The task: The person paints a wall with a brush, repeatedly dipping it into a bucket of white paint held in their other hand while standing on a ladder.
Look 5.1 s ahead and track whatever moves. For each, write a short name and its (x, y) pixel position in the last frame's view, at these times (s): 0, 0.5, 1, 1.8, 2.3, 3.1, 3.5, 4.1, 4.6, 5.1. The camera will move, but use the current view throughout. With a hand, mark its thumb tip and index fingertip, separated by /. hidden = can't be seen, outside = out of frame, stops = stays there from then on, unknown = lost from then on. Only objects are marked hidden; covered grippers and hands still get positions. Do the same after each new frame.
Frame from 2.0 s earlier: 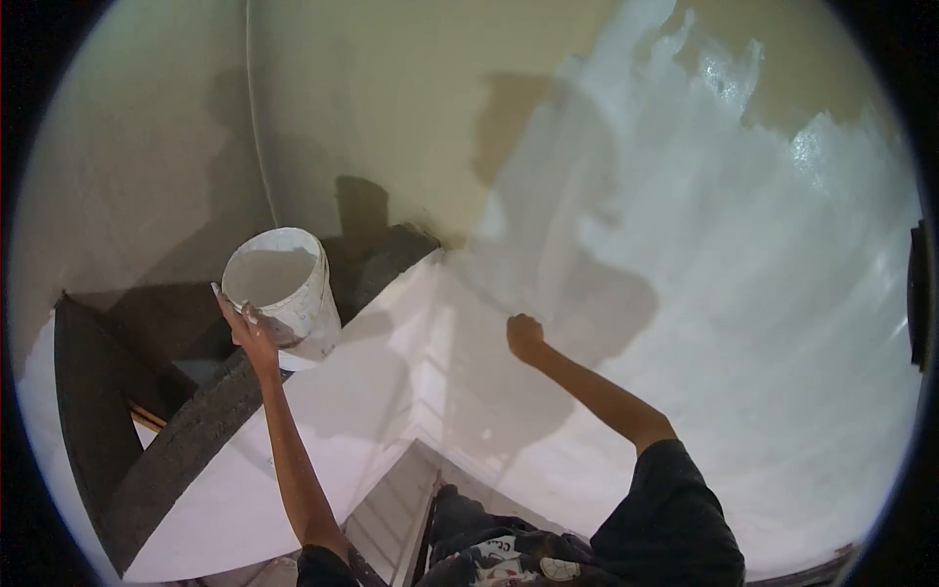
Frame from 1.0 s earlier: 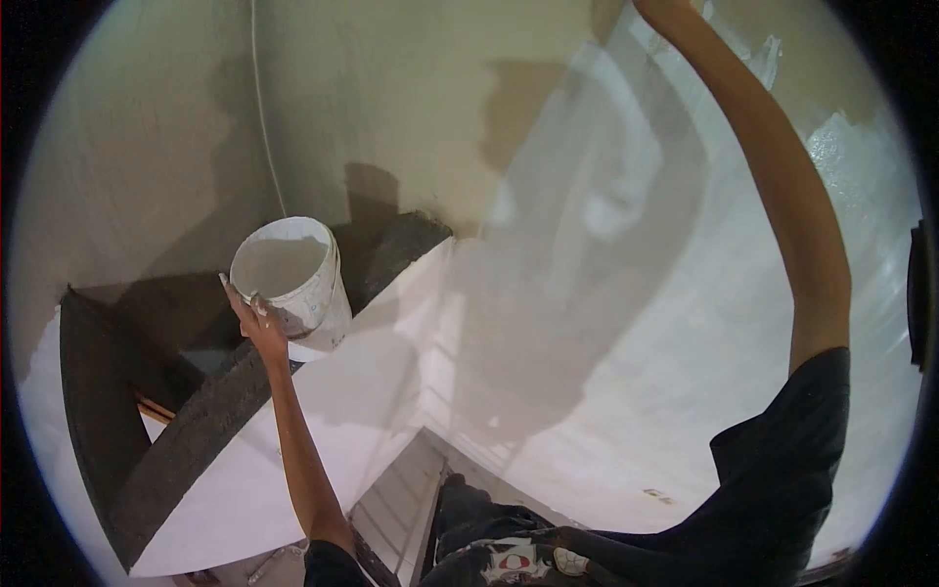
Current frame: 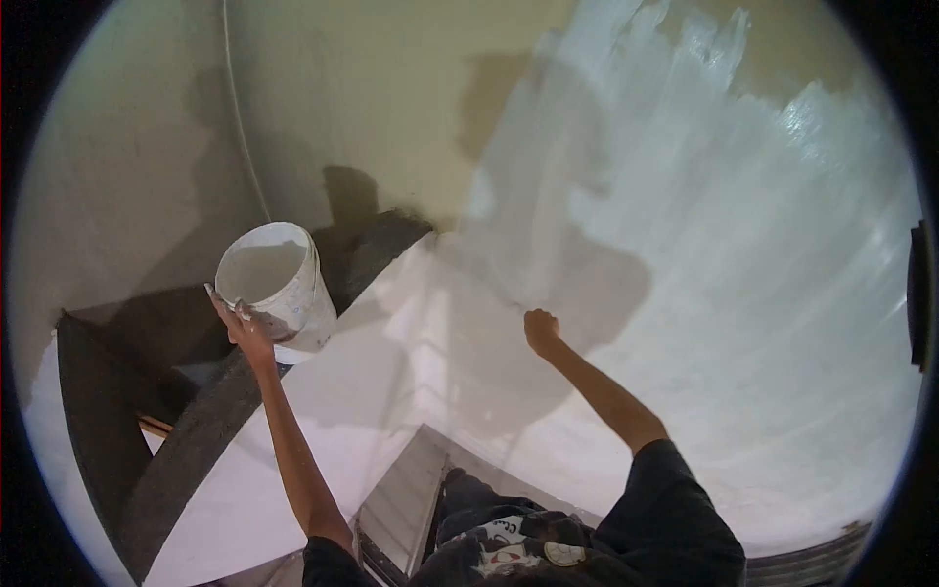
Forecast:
wide paintbrush: (522, 307) (613, 151) (561, 183) (496, 226) (552, 138) outside outside (709, 35) (717, 77) (762, 91)
right hand: (531, 324)/(532, 322) (627, 129)/(625, 114) unknown

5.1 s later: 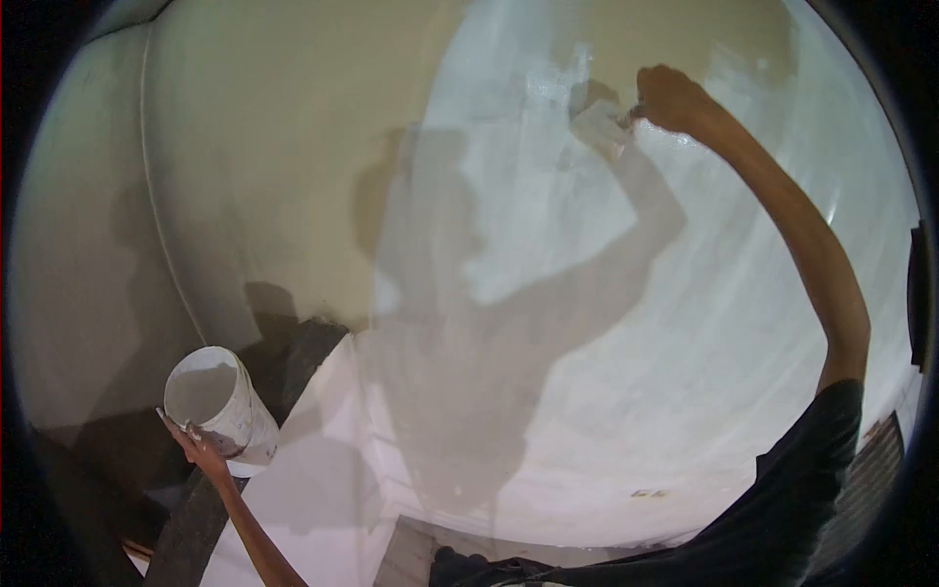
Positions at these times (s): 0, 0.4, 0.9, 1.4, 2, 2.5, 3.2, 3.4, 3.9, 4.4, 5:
wide paintbrush: (606, 126) (619, 133) (635, 142) (652, 126) (693, 142) (722, 156) (422, 440) (319, 358) (196, 399) (209, 374) (230, 369)
right hand: (637, 113)/(652, 93) outside (670, 188)/(666, 184) (685, 124)/(699, 106) outside (748, 197)/(751, 200) (470, 460)/(470, 476) (365, 399)/(374, 417) (210, 398)/(210, 389) (235, 374)/(240, 367) (266, 399)/(270, 389)

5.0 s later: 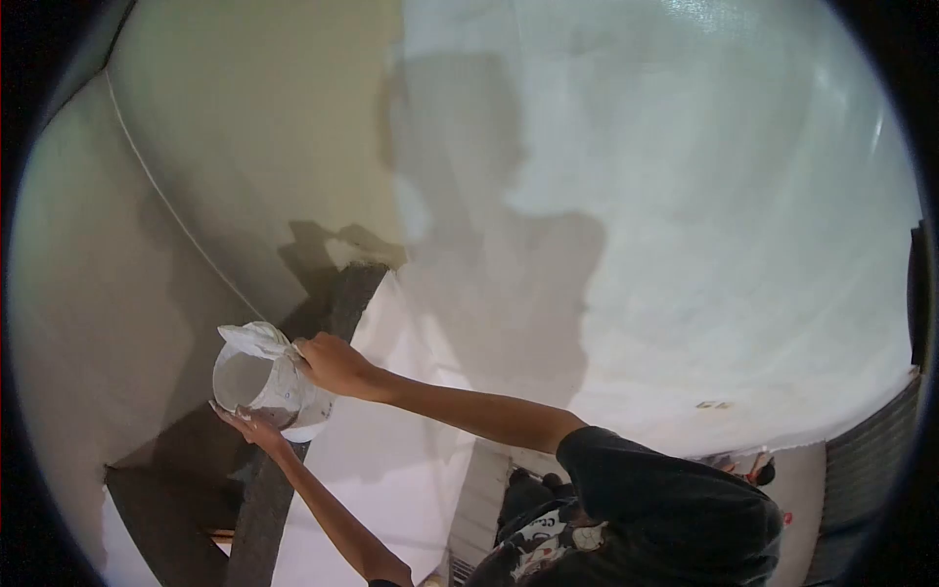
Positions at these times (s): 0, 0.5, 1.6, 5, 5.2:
white paint bucket: (262, 384) (266, 385) (259, 395) (283, 399) (272, 398)
wide paintbrush: (260, 342) (251, 349) (243, 355) (286, 366) (264, 351)
right hand: (300, 361)/(303, 350) (295, 371)/(305, 362) (275, 365)/(297, 363) (307, 365)/(318, 361) (306, 372)/(321, 368)

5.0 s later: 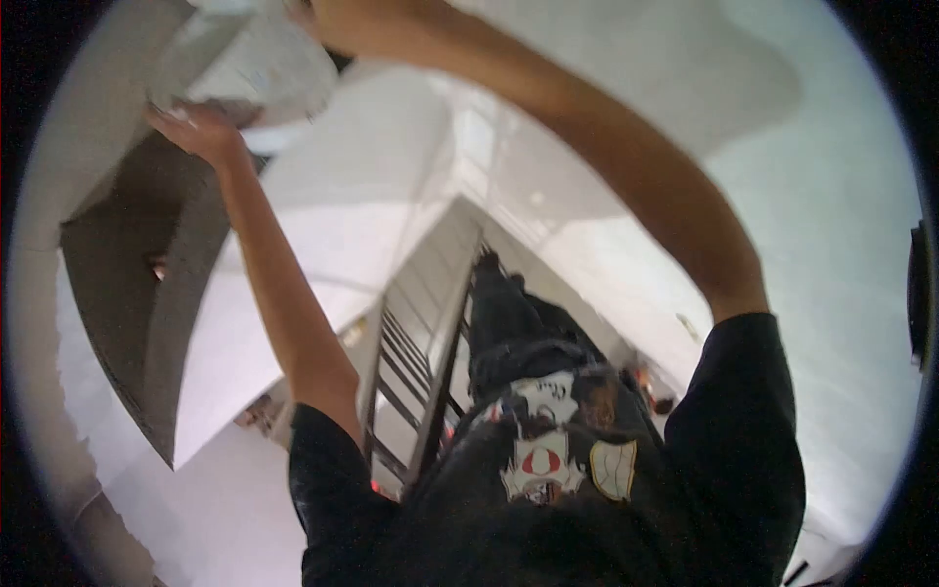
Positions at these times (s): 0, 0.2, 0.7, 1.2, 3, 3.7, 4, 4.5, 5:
white paint bucket: (246, 76) (223, 69) (214, 68) (209, 73) hidden (217, 51) stops
wide paintbrush: (261, 6) outside outside outside hidden outside outside hidden outside
left hand: (188, 100)/(153, 105) (163, 100)/(139, 100) (170, 98)/(144, 97) (161, 101)/(145, 98) unknown
right hand: (302, 4)/(325, 5) (294, 10)/(326, 10) (282, 7)/(320, 11) outside/(331, 8) unknown

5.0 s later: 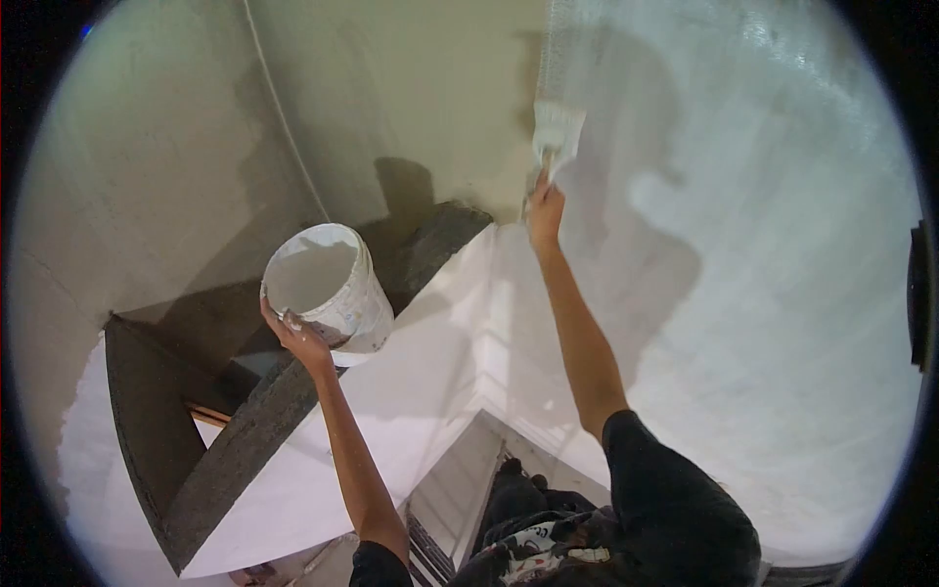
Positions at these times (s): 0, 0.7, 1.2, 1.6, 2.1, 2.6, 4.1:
wide paintbrush: (555, 138) (536, 183) (538, 131) (538, 88) (510, 253) (510, 201) (500, 220)

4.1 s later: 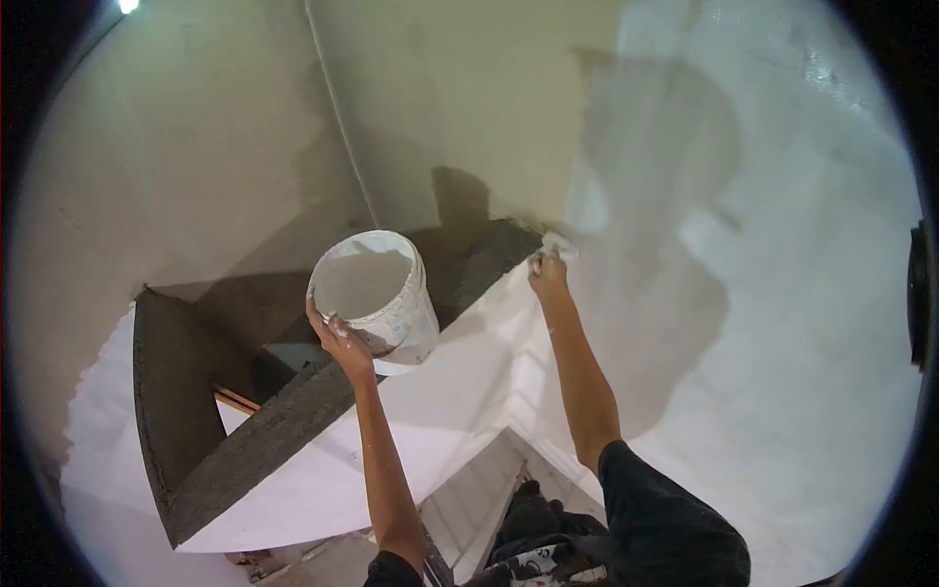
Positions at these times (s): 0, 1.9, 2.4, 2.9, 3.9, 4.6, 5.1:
wide paintbrush: (555, 245) (588, 82) outside outside (591, 208) (599, 32) outside
right hand: (553, 243)/(544, 250) (580, 82)/(584, 88) outside outside (583, 192)/(590, 190) outside outside

